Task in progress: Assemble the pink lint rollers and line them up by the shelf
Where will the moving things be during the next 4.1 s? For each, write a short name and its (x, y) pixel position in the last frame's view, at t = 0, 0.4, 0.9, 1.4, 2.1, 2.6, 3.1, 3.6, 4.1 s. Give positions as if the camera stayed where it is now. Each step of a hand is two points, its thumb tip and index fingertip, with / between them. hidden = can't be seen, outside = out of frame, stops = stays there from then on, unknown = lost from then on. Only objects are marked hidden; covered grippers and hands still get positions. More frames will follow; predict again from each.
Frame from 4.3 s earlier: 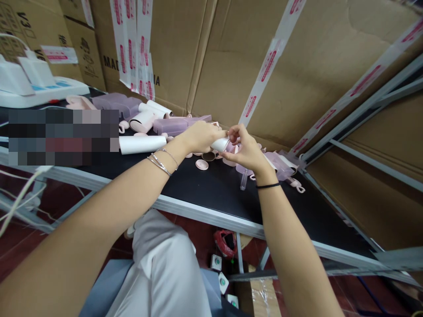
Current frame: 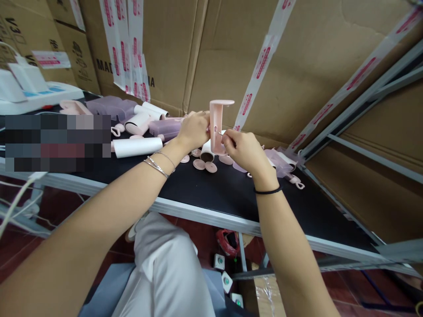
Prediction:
pink lint roller frame: (217, 126) (219, 140) (218, 141) (222, 135) (226, 179) stops
clear-handled screwdriver: (223, 134) hidden hidden hidden (298, 152) (318, 188) (326, 198) (338, 213) (338, 213)
left hand: (213, 127)/(215, 127) (213, 137)/(214, 133) (213, 139)/(209, 137) (212, 135)/(213, 130) (206, 136)/(201, 127) (206, 136)/(200, 129) (208, 134)/(204, 127) (209, 127)/(204, 131) (213, 126)/(215, 124)
right hand: (224, 138)/(223, 148) (224, 147)/(221, 148) (227, 151)/(223, 150) (227, 146)/(224, 149) (303, 163)/(290, 157) (318, 200)/(315, 198) (319, 163)/(312, 181) (219, 132)/(219, 139) (223, 141)/(219, 136)

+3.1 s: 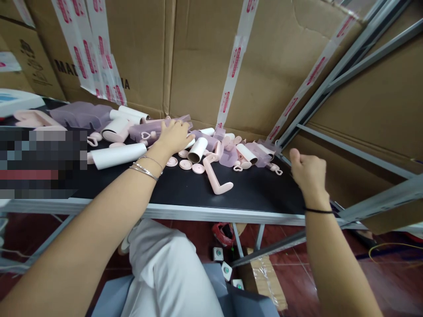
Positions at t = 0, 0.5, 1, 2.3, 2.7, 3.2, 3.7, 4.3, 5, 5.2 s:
white lint roll: (189, 143) (185, 145) (186, 144) (192, 140) (189, 127) (189, 126) (195, 140) (190, 127) (203, 144) (206, 147)
white lint roll: (198, 150) (198, 150) (198, 150) (205, 136) (230, 125) (233, 123) (234, 123) (206, 146) (220, 141) (228, 134)
clear-handled screwdriver: (299, 180) (308, 191) stops
left hand: (192, 135)/(188, 129) (192, 129)/(188, 132) (196, 127)/(198, 125) (186, 149)/(190, 133) (192, 136)/(184, 109) (194, 128)/(187, 104) (202, 138)/(200, 123) (196, 122)/(188, 105) (208, 143)/(206, 126) (209, 151)/(211, 129)
right hand: (291, 152)/(287, 167) (203, 132)/(204, 139) (208, 141)/(203, 136) (206, 138)/(211, 129) (230, 117)/(228, 121) (241, 112)/(226, 120) (225, 119)/(232, 117) (200, 146)/(203, 127) (215, 138)/(215, 123) (224, 128)/(227, 113)

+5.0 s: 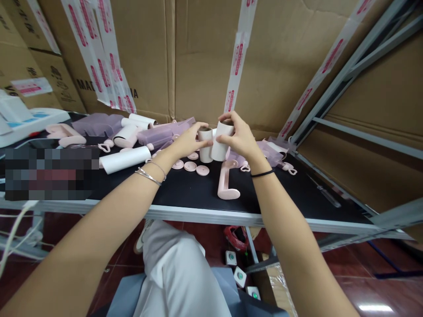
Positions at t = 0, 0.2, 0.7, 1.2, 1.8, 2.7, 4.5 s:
white lint roll: (222, 141) (230, 133) (237, 121) (238, 111) (218, 115) (209, 122) (249, 114)
round pink end cap: hidden hidden (196, 148) (184, 119) (194, 114) (188, 120) (271, 101)
round pink end cap: (190, 166) (190, 166) (190, 166) (190, 166) (190, 166) (190, 166) (194, 141)
left hand: (211, 144)/(209, 127) (213, 152)/(214, 129) (198, 158)/(194, 155) (188, 124)/(191, 120) (180, 95)/(204, 103) (180, 96)/(196, 96) (198, 147)/(201, 132)
right hand: (217, 138)/(216, 124) (226, 128)/(228, 112) (237, 118)/(253, 98) (243, 114)/(263, 93) (218, 123)/(234, 104) (209, 132)/(219, 114) (247, 108)/(265, 86)

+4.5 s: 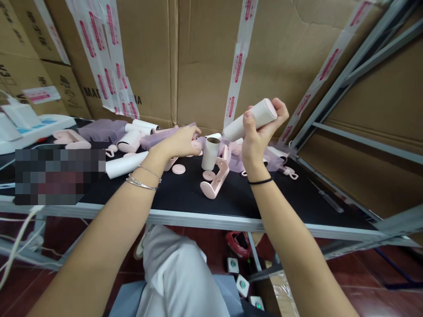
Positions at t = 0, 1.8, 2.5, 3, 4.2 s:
white lint roll: (249, 120) (186, 112) (184, 119) (178, 119) (193, 125)
round pink end cap: (271, 108) (170, 94) hidden hidden (187, 107)
round pink end cap: (196, 146) (201, 131) (193, 174) (192, 175) (200, 144)
left hand: (200, 152)/(203, 137) (198, 105)/(187, 103) (198, 111)/(185, 113) (187, 106)/(167, 103) (198, 112)/(188, 110)
right hand: (248, 115)/(265, 94) (228, 119)/(221, 117) (217, 162)/(223, 156) (193, 178)/(190, 175) (197, 145)/(204, 139)

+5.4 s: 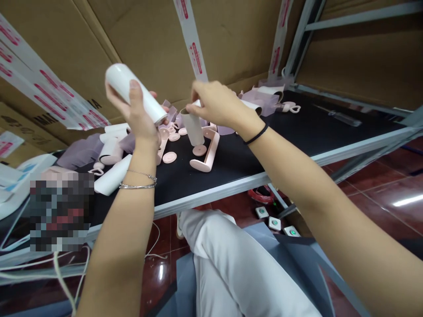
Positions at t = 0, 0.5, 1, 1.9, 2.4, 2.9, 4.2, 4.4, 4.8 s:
pink lint roller frame: (210, 151) (210, 151) (217, 147) (211, 95) (193, 91) (145, 83) (139, 96) stops
white lint roll: (136, 94) (157, 102) (159, 103) (174, 98) (170, 95) (131, 89) (125, 98) stops
round pink end cap: (114, 69) hidden hidden (173, 72) (164, 60) hidden hidden hidden hidden
left hand: (130, 79)/(114, 76) (162, 80)/(155, 76) (163, 88)/(139, 78) (193, 102)/(178, 99) (175, 86)/(174, 87) (129, 79)/(139, 86) (114, 87)/(139, 98) unknown
right hand: (184, 112)/(188, 97) (201, 125)/(201, 121) (203, 135)/(212, 131) (193, 55)/(190, 62) (175, 33)/(176, 49) (128, 77)/(148, 97) (134, 115)/(147, 121) (132, 114)/(145, 119) (136, 118)/(148, 119)

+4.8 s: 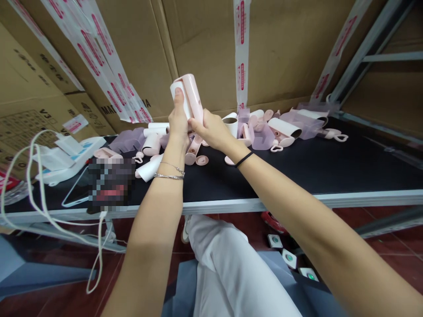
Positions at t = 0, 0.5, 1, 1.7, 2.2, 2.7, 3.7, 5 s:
pink lint roller frame: (194, 100) (198, 99) (197, 98) (197, 98) (171, 104) (169, 105) (173, 105) (173, 108)
white lint roll: (180, 101) (186, 104) (186, 102) (187, 103) (165, 113) (163, 114) (167, 113) (168, 117)
right hand: (187, 119)/(194, 122) (191, 114)/(195, 119) (191, 115)/(194, 114) (190, 117)/(195, 107) (193, 130)/(193, 133) (200, 157)/(188, 150) (210, 113)/(198, 109) (322, 120)/(323, 115)

